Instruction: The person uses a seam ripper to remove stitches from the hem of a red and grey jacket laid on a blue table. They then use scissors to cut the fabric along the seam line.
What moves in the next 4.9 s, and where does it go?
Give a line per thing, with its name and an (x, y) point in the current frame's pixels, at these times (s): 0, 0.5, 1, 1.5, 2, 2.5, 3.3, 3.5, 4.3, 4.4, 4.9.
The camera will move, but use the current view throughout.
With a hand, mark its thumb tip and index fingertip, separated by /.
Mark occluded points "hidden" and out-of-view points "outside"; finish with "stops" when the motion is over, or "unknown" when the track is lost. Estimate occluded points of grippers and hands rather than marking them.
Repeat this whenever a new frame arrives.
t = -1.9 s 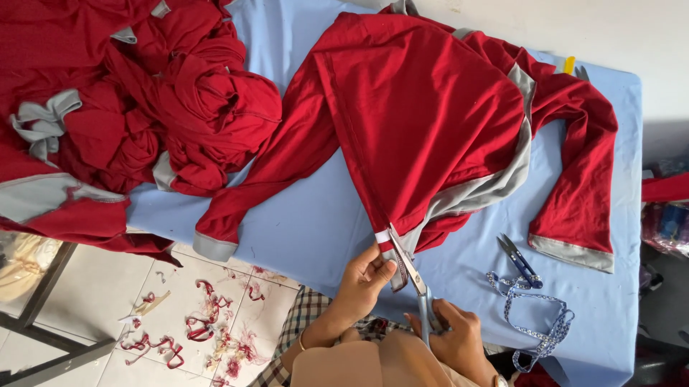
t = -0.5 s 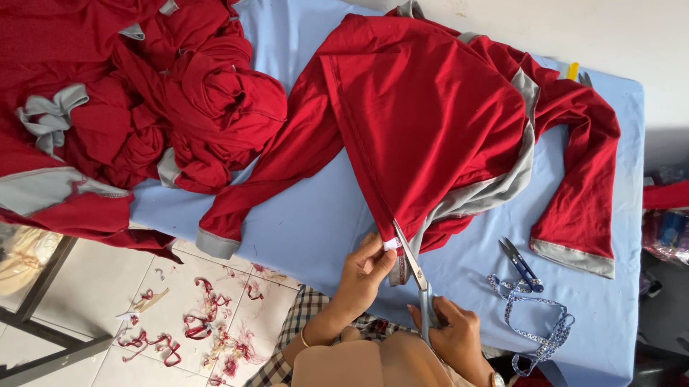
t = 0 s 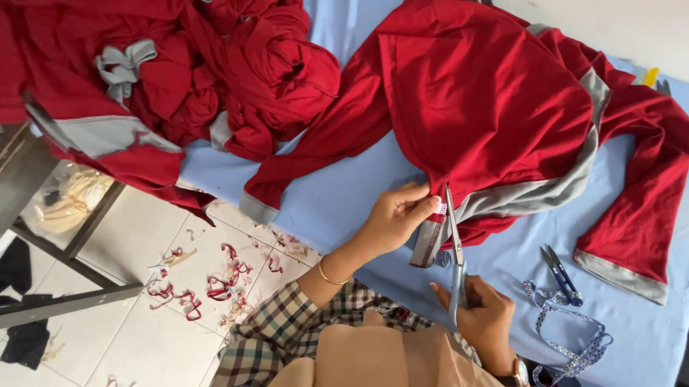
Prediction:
large scissors with light blue handles: (458, 256) (452, 257) (454, 260) (458, 261) (454, 263) (448, 274) stops
left hand: (436, 201)/(423, 216) (434, 203)/(434, 210) (437, 202)/(437, 211) (437, 202)/(439, 213) (435, 207)/(438, 214) (428, 225)/(436, 206) (430, 230)/(438, 213) (428, 224)/(434, 225) (433, 235)/(440, 222) (430, 227)/(440, 225) (433, 237)/(439, 210)
right hand: (436, 287)/(464, 301) (427, 288)/(457, 304) (427, 290)/(458, 308) (431, 295)/(450, 287) (429, 295)/(449, 302) (424, 310)/(454, 318) (433, 304)/(457, 320) (433, 305)/(458, 323) (430, 303)/(454, 318) (430, 304)/(455, 320) (424, 309)/(461, 319)

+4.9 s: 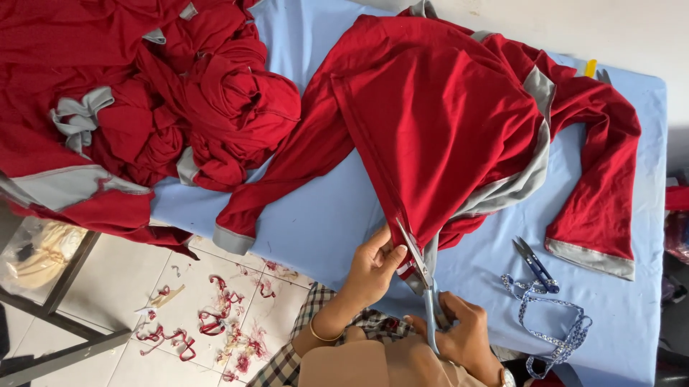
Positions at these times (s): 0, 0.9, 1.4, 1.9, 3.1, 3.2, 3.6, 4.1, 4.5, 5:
left hand: (405, 247)/(408, 219) (404, 248)/(405, 216) (403, 243)/(407, 220) (401, 234)/(406, 241) (403, 244)/(400, 210) (403, 244)/(402, 212) (395, 232)/(400, 222) (396, 240)/(398, 238) (393, 241)/(396, 213) (386, 236)/(394, 236)
right hand: (408, 318)/(445, 323) (409, 312)/(440, 316) (409, 321)/(447, 323) (413, 312)/(444, 319) (407, 315)/(435, 310) (409, 310)/(439, 310) (409, 320)/(442, 318) (413, 305)/(446, 313) (406, 321)/(440, 316) (410, 308)/(443, 315)

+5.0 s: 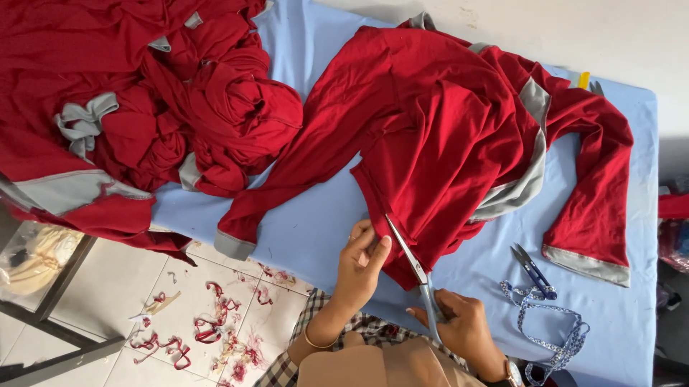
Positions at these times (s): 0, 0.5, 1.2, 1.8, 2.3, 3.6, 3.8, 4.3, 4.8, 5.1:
red and grey long-sleeved jacket: (456, 138) (457, 137) (460, 137) (462, 134) (464, 134) (468, 136) stops
left hand: (388, 241)/(395, 241) (392, 249)/(397, 229) (393, 250)/(395, 223) (386, 242)/(390, 239) (395, 252)/(399, 239) (401, 258)/(395, 219) (401, 257)/(399, 223) (400, 242)/(406, 229) (409, 249)/(409, 219) (399, 233)/(405, 232)
right hand: (410, 313)/(443, 320) (404, 319)/(439, 315) (404, 324)/(437, 314) (408, 326)/(430, 312) (408, 313)/(446, 318) (404, 328)/(442, 325) (407, 321)/(440, 323) (410, 329)/(447, 328) (411, 315)/(445, 323) (409, 325)/(443, 328)

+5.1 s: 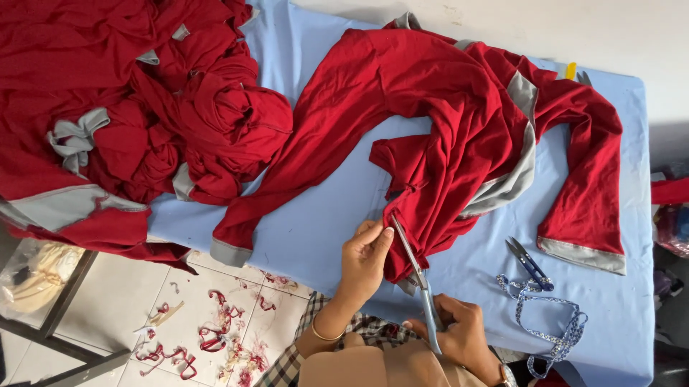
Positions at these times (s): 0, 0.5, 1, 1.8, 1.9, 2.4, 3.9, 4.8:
large scissors with light blue handles: (423, 283) (424, 287) (416, 295) (427, 308) (434, 307) (442, 286) (424, 276) (434, 285)
left hand: (390, 233)/(396, 231) (385, 238)/(393, 239) (370, 228)/(371, 250) (376, 229)/(383, 214) (377, 226)/(379, 214) (365, 219)/(365, 207) (365, 228)/(369, 229) (371, 232)/(376, 223)
right hand: (406, 323)/(440, 325) (409, 323)/(439, 328) (408, 341)/(429, 339) (445, 353)/(447, 355) (454, 351)/(450, 354) (465, 330)/(449, 331) (461, 300)/(444, 316) (480, 313)/(454, 326)

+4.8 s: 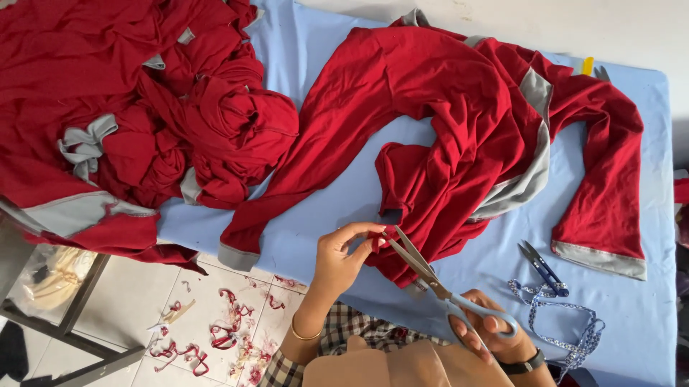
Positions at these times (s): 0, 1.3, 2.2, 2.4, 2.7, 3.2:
large scissors with light blue handles: (441, 291) (439, 311) stops
red and grey long-sleeved jacket: (465, 132) (475, 140) (481, 140) stops
left hand: (376, 238)/(381, 229) (402, 246)/(399, 231) stops
right hand: (489, 322)/(462, 333) (428, 362)/(451, 365) (432, 357)/(473, 364) (430, 355)/(472, 362) (429, 348)/(467, 359) (437, 362)/(453, 366)

